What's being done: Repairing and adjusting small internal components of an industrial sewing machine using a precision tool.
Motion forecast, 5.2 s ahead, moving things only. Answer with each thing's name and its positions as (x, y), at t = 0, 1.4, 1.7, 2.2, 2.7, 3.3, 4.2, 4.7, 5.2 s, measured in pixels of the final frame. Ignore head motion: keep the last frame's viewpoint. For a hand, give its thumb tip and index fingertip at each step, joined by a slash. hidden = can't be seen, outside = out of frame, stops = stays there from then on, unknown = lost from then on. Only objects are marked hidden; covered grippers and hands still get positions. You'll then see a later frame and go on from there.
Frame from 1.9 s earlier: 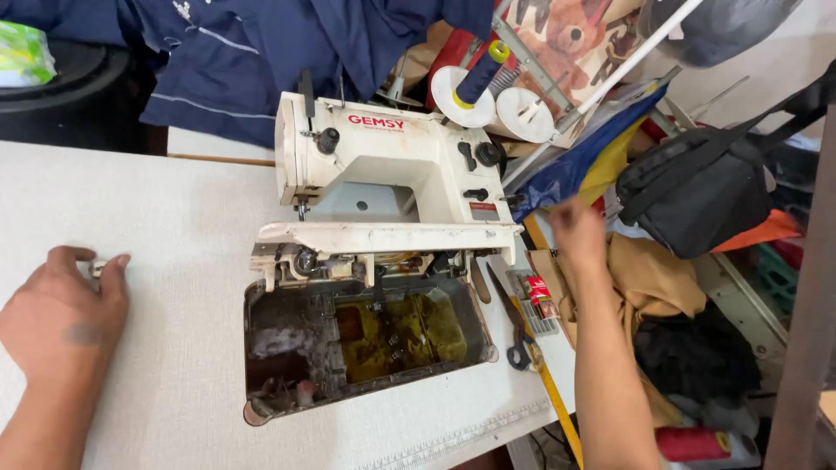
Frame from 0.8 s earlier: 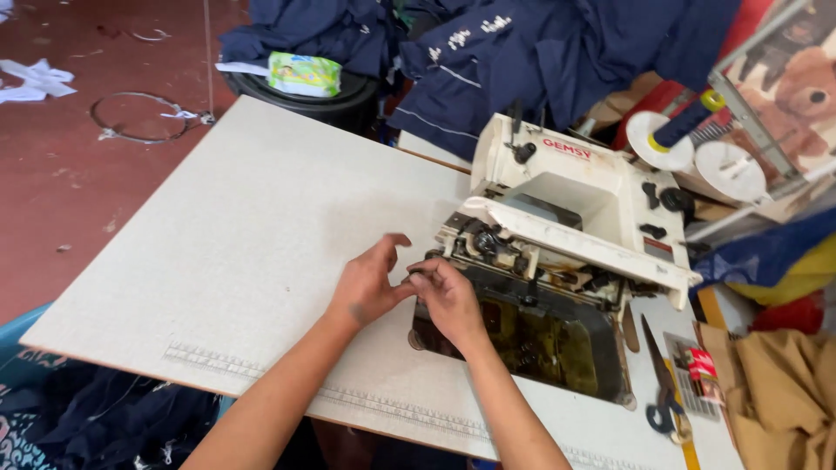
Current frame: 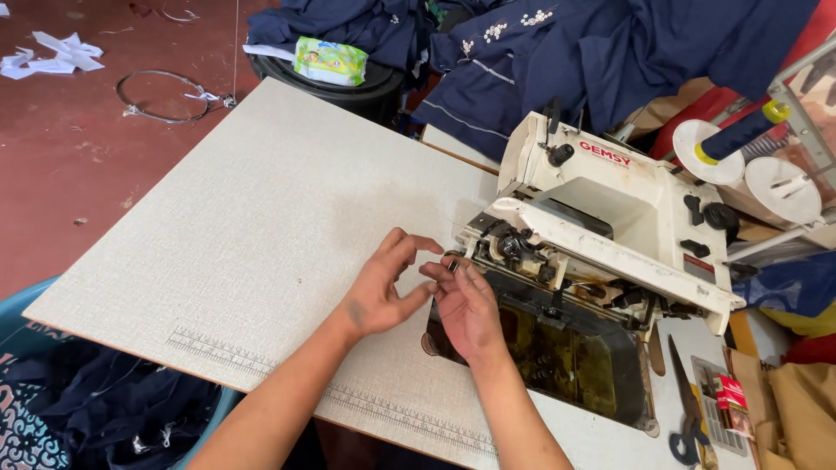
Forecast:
small metal bobbin: (453, 265) (448, 277) (447, 273) (424, 291) (288, 367) (286, 387) (316, 388) (327, 421) (336, 386)
left hand: (434, 285)/(441, 250) (432, 278)/(440, 274) (429, 275)/(436, 273) (398, 308)/(410, 285) (272, 377)/(271, 365) (260, 396)/(261, 381) (286, 393)/(292, 392) (246, 406)/(256, 398) (267, 391)/(283, 392)
right hand: (461, 268)/(446, 261) (459, 280)/(454, 270) (456, 275)/(454, 263) (440, 292)/(433, 275) (307, 368)/(290, 356) (299, 383)/(294, 371) (329, 387)/(330, 372) (330, 427)/(325, 422) unknown

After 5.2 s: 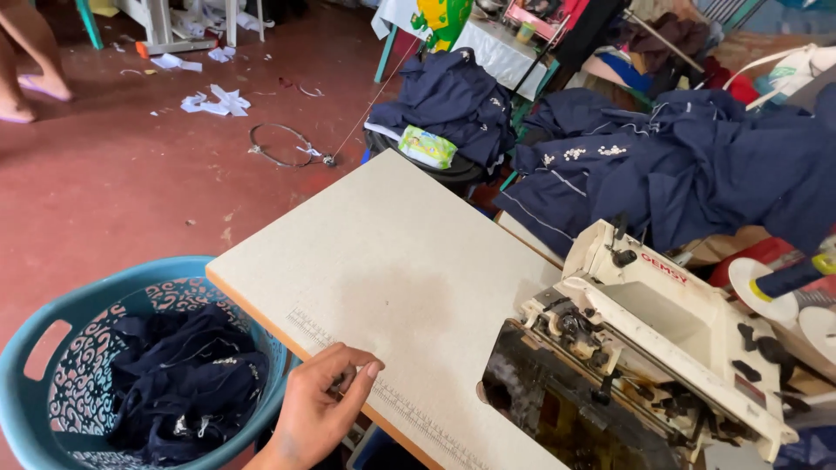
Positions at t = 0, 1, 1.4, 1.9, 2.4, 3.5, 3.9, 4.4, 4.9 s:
small metal bobbin: (437, 371) (449, 338) (453, 341) (472, 359) hidden (456, 340) (447, 331) (420, 322) (403, 317)
silver bobbin case: (341, 383) (401, 353) (407, 356) (407, 377) hidden (408, 356) (398, 347) (379, 340) (363, 337)
left hand: (375, 366)/(381, 374) (436, 351)/(447, 333) (439, 353)/(452, 336) (460, 373)/(473, 344) outside (451, 350)/(456, 329) (440, 337)/(448, 323) (417, 328)/(427, 308) (398, 325)/(411, 304)

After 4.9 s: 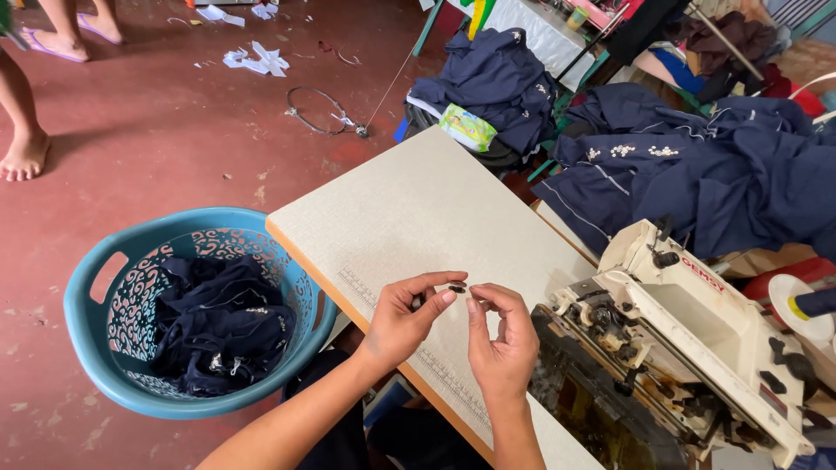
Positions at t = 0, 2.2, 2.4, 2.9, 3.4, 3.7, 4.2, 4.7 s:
small metal bobbin: (457, 287) (478, 302) (482, 302) (477, 309) (478, 315) (479, 316) (479, 318) (482, 325)
large black-handled scissors: hidden outside (584, 429) (530, 369) (525, 361) stops
left hand: (454, 294)/(465, 277) (475, 306)/(486, 310) (478, 303)/(489, 312) (474, 309)/(483, 317) (475, 316)/(484, 325) (475, 316)/(484, 327) (475, 319)/(485, 330) (477, 324)/(486, 336)
right hand: (472, 304)/(476, 291) outside (569, 428)/(548, 412) (496, 384)/(510, 385) stops

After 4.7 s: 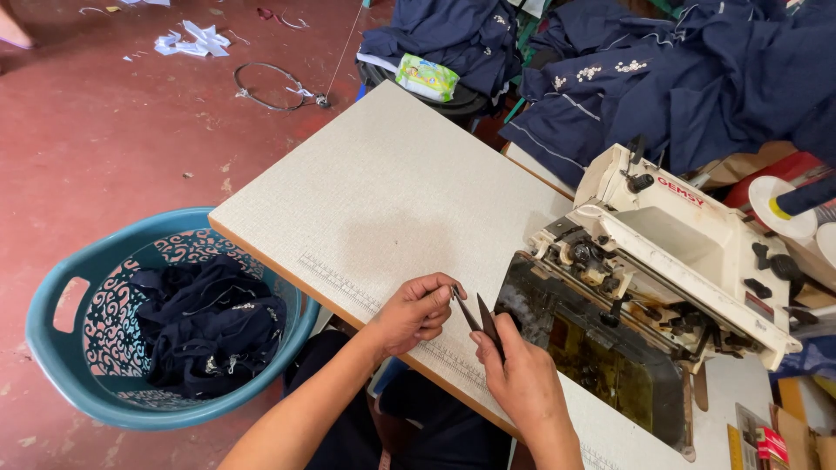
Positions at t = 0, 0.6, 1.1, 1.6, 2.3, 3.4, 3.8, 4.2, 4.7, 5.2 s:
small metal bobbin: (455, 290) (451, 300) (458, 307) (461, 311) (461, 328) (463, 327) (473, 325) (473, 321) (513, 317) (521, 326)
large black-handled scissors: (486, 328) (484, 334) (492, 338) (496, 341) (495, 350) (491, 354) (532, 354) (696, 445) (732, 453) outside
left hand: (449, 290)/(461, 300) (446, 305)/(453, 303) (463, 316)/(466, 315) (468, 324)/(466, 317) (468, 340)/(468, 333) (466, 340)/(466, 326) (473, 336)/(474, 321) (473, 332)/(475, 318) (514, 326)/(517, 310) (519, 331)/(525, 319)
right hand: (475, 341)/(492, 344) (475, 347)/(492, 348) (482, 347)/(496, 352) (487, 352)/(494, 351) (480, 361)/(493, 364) (483, 357)/(490, 359) (524, 366)/(529, 367) (697, 454)/(700, 435) (712, 418)/(724, 411) (534, 336)/(529, 333)

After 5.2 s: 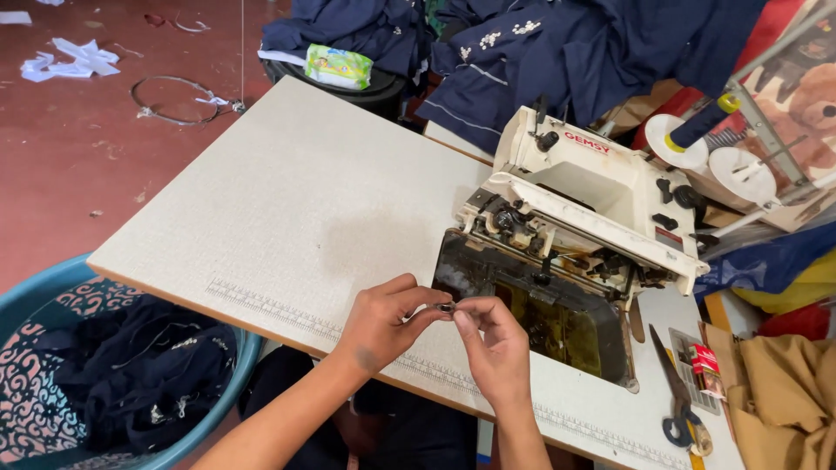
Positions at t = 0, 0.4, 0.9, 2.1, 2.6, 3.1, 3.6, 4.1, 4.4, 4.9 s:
small metal bobbin: (447, 307) (450, 324) (442, 318) (413, 308) (412, 315) (406, 308) (401, 314) (400, 320) (410, 331) (408, 327)
left hand: (445, 312)/(449, 299) (449, 331)/(453, 312) (444, 328)/(453, 299) (413, 319)/(420, 296) (411, 325)/(419, 304) (405, 321)/(412, 297) (400, 326)/(407, 300) (407, 330)/(398, 316) (384, 336)/(397, 327) (409, 342)/(410, 314)
right hand: (462, 313)/(457, 311) (456, 316)/(449, 319) (440, 323)/(434, 315) (465, 307)/(462, 316) (481, 302)/(478, 309) (449, 321)/(449, 318) (446, 315)/(445, 317) (409, 331)/(405, 321) (415, 333)/(413, 336) (440, 324)/(436, 322)

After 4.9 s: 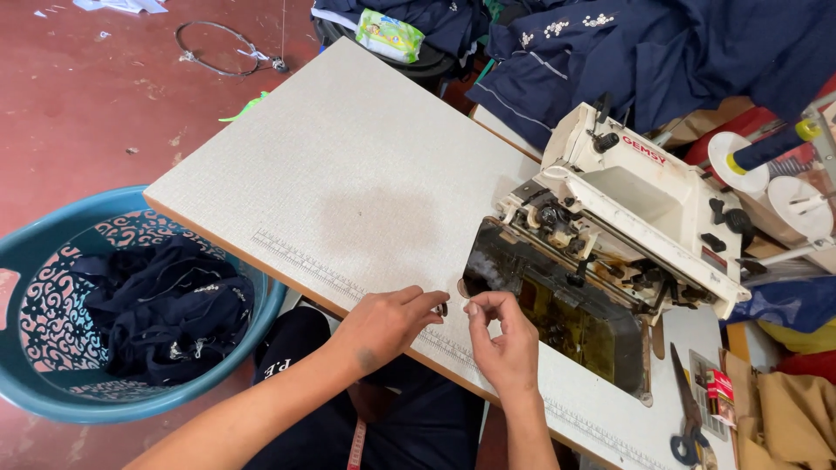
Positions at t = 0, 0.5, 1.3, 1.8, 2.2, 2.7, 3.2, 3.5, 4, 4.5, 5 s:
small metal bobbin: (441, 308) (444, 311) (437, 299) (442, 296) (432, 298) (435, 305) (431, 299) (435, 298) (442, 300) (425, 294) (420, 292)
left hand: (441, 322)/(445, 296) (436, 324)/(448, 299) (432, 313)/(445, 285) (436, 308)/(447, 280) (429, 308)/(433, 285) (432, 319)/(438, 291) (427, 310)/(432, 287) (431, 313)/(442, 285) (433, 314)/(446, 286) (423, 303)/(425, 283) (417, 303)/(418, 283)
right hand: (475, 310)/(472, 308) (456, 307)/(456, 314) (485, 306)/(483, 311) (442, 317)/(440, 294) (465, 315)/(459, 322) (489, 300)/(472, 305) (514, 322)/(501, 329) (526, 301)/(513, 313) (439, 320)/(423, 300) (461, 326)/(444, 334) (459, 323)/(452, 322)

